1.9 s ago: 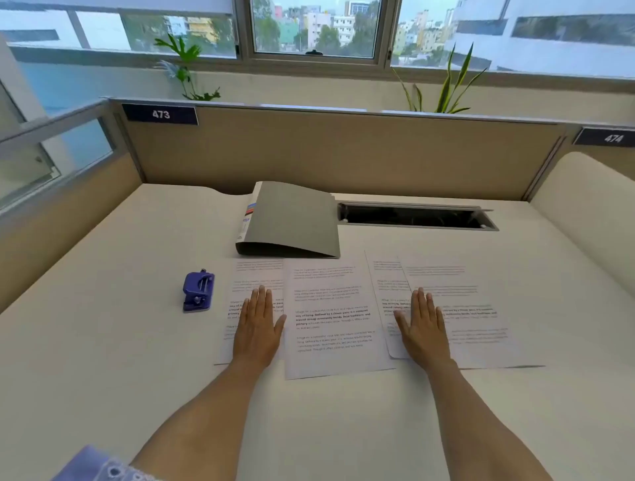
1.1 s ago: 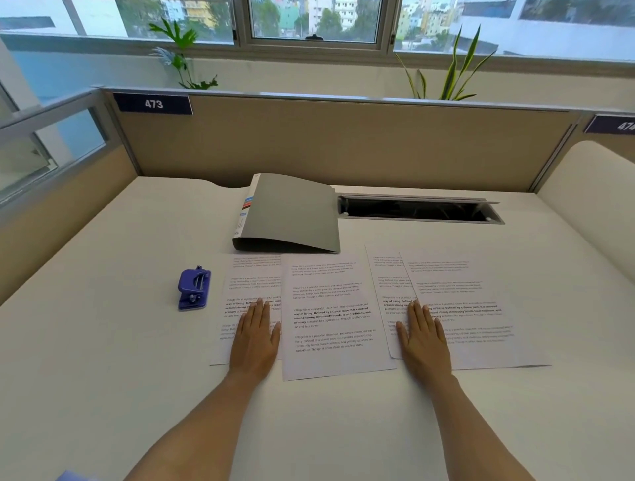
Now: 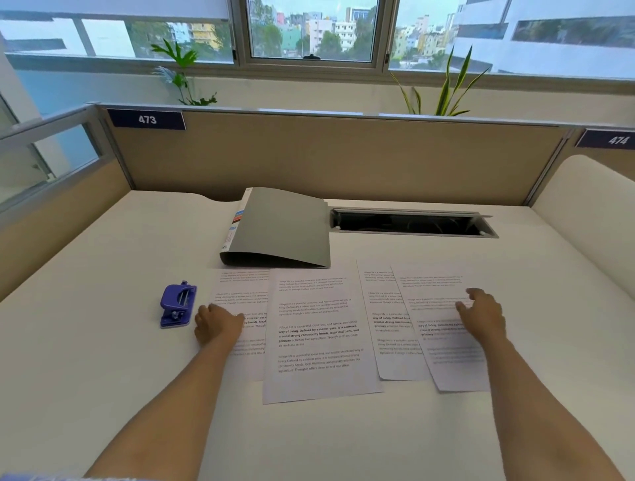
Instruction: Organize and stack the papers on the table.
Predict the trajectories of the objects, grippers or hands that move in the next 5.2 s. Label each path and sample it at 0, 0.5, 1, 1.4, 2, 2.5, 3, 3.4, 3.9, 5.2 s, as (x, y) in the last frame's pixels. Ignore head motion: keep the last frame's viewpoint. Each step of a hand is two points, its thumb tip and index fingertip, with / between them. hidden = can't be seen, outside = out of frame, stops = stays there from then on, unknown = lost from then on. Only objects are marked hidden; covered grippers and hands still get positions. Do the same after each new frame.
printed paper sheet: (239, 319) (242, 321) (244, 319) (243, 311) (229, 234) (275, 243) hidden hidden hidden hidden
printed paper sheet: (454, 323) (459, 323) (457, 320) (456, 318) (467, 231) (346, 240) (327, 292) (326, 288) (327, 259) (331, 257)
left hand: (241, 314)/(211, 310) (248, 314)/(203, 313) (233, 310)/(202, 307) (212, 294)/(201, 291) (178, 214)/(174, 212) (274, 247)/(278, 245) (280, 254)/(298, 273) (291, 271)/(291, 262) (302, 240)/(296, 231) (300, 248)/(295, 235)
right hand: (457, 304)/(469, 293) (462, 318)/(502, 312) (463, 321)/(498, 306) (483, 307)/(486, 293) (499, 222)/(505, 209) (388, 234)/(387, 228) (357, 281)/(363, 270) (353, 279)/(355, 270) (354, 260)/(356, 251) (360, 259)/(362, 248)

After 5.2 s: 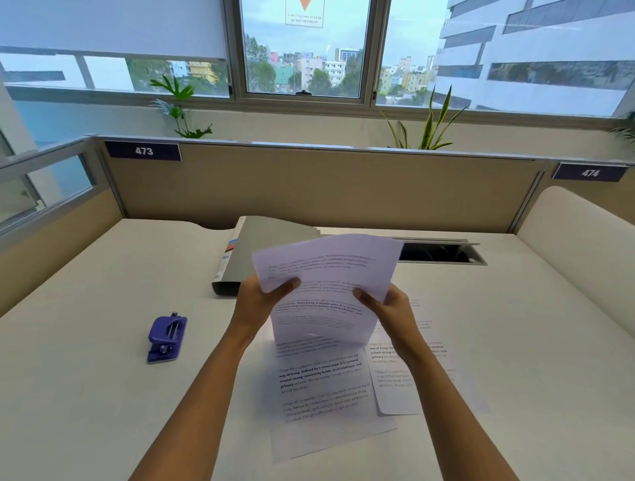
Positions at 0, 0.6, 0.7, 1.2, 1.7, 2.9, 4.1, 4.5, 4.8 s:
printed paper sheet: (425, 349) (425, 349) (425, 349) (413, 350) (412, 345) (331, 308) (479, 262) (472, 266) (469, 266)
printed paper sheet: (325, 290) (322, 299) (319, 298) (315, 306) (313, 307) hidden hidden hidden hidden
left hand: (294, 279)/(289, 266) (293, 276)/(293, 274) (289, 279)/(289, 277) (287, 291)/(286, 289) (284, 293)/(282, 290) (298, 306)/(300, 300) (397, 251)/(397, 247) (393, 264)/(393, 262) (393, 264)/(389, 254)
right hand: (353, 290)/(356, 279) (365, 282)/(372, 277) (383, 291)/(393, 286) (415, 353)/(461, 345) (439, 340)/(453, 325) (374, 299)/(391, 289) (452, 271)/(454, 263) (450, 283)/(452, 278) (449, 283)/(452, 273)

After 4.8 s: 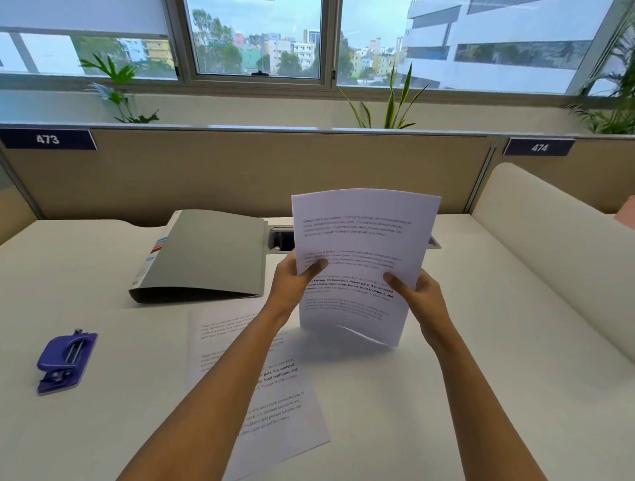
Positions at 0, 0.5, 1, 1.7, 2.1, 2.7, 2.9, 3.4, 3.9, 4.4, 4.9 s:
printed paper sheet: (268, 377) (268, 377) (268, 377) (268, 377) (268, 377) (252, 391) (254, 391) (213, 351) (288, 284) (293, 312) (292, 353)
printed paper sheet: (357, 266) (356, 278) (368, 259) (360, 261) (353, 280) (346, 294) (344, 297) (355, 300) (361, 306) hidden hidden
left hand: (324, 257)/(322, 246) (317, 256)/(320, 255) (323, 251)/(325, 243) (312, 256)/(314, 256) (248, 313)/(246, 304) (232, 362)/(181, 366) (232, 366)/(189, 371) (174, 285)/(165, 273) (237, 242)/(235, 238) (252, 280)/(244, 283) (255, 323)/(246, 327)
right hand: (384, 275)/(389, 263) (381, 275)/(382, 270) (394, 266)/(395, 259) (386, 273)/(387, 269) (380, 283)/(384, 276) (373, 299)/(376, 289) (372, 301)/(374, 292) (381, 303)/(384, 294) (346, 299)/(345, 291) (335, 302)/(332, 305) (321, 336)/(334, 327)

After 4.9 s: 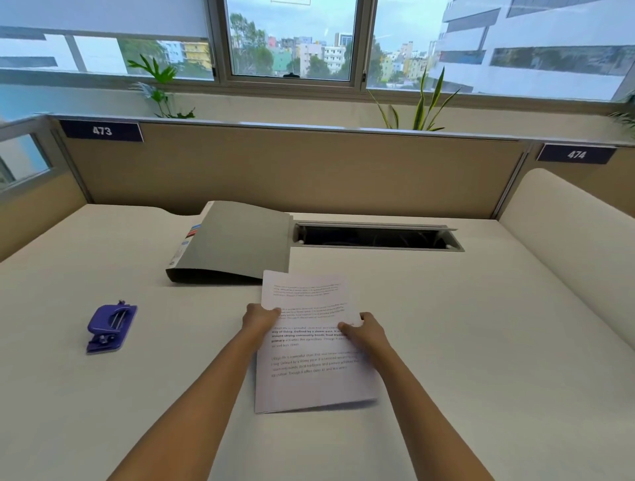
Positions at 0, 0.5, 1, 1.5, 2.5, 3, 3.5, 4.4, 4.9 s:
printed paper sheet: (312, 337) (315, 301) (320, 266) (325, 261) (325, 262) (323, 258) (311, 269) (266, 292) (268, 298)
left hand: (278, 308)/(269, 312) (277, 278)/(270, 271) (280, 249)/(282, 249) (282, 258)/(284, 256) (287, 248)/(289, 248) (280, 260)/(284, 261) (256, 254)/(262, 252) (177, 280)/(176, 275) (98, 309)/(86, 306)
right hand: (340, 325)/(353, 319) (347, 298)/(352, 288) (350, 274)/(349, 265) (346, 283)/(346, 274) (352, 270)/(352, 263) (347, 280)/(346, 272) (342, 277)/(342, 274) (314, 291)/(312, 289) (314, 303)/(314, 298)

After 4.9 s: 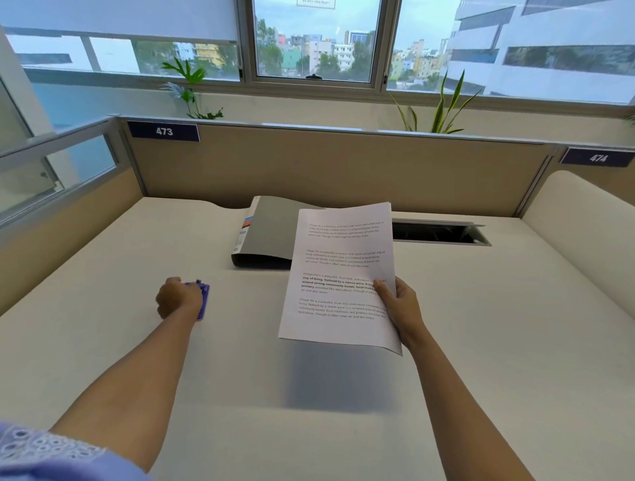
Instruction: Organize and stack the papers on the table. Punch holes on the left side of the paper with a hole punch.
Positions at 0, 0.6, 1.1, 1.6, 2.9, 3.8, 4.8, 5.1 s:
printed paper sheet: (341, 276) (346, 277) (349, 275) (341, 271) (344, 256) (352, 250) stops
blue hole punch: (198, 300) (193, 300) (204, 286) (265, 261) (291, 257) (297, 252) stops
left hand: (189, 284)/(177, 282) (191, 299)/(175, 313) (202, 283)/(198, 287) (262, 261)/(263, 258) (291, 253)/(297, 252) (297, 245)/(304, 245) stops
right hand: (375, 282)/(372, 279) (380, 284)/(377, 281) (382, 282)/(379, 279) (375, 274)/(372, 272) (378, 256)/(375, 253) (385, 256)/(380, 252) stops

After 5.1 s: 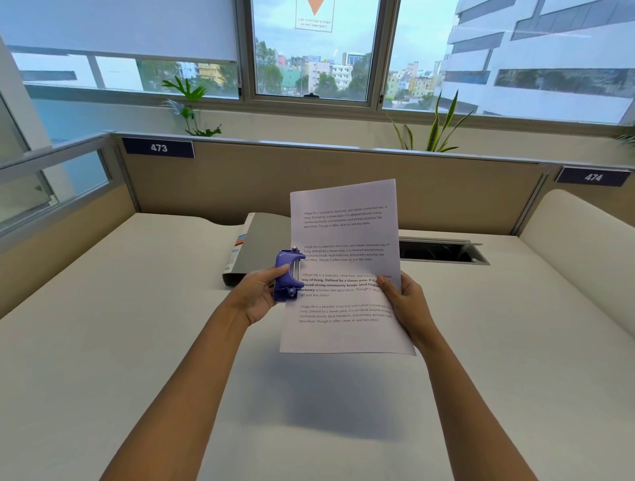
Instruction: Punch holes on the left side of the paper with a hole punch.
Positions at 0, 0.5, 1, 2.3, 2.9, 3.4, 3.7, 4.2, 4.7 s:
left hand: (290, 267)/(295, 265) (289, 263)/(294, 261) (288, 265)/(293, 262) (287, 262)/(292, 259) (285, 260)/(291, 256) (286, 259)/(290, 257) (285, 261)/(286, 257) (282, 260)/(282, 256) (280, 258)/(280, 256)

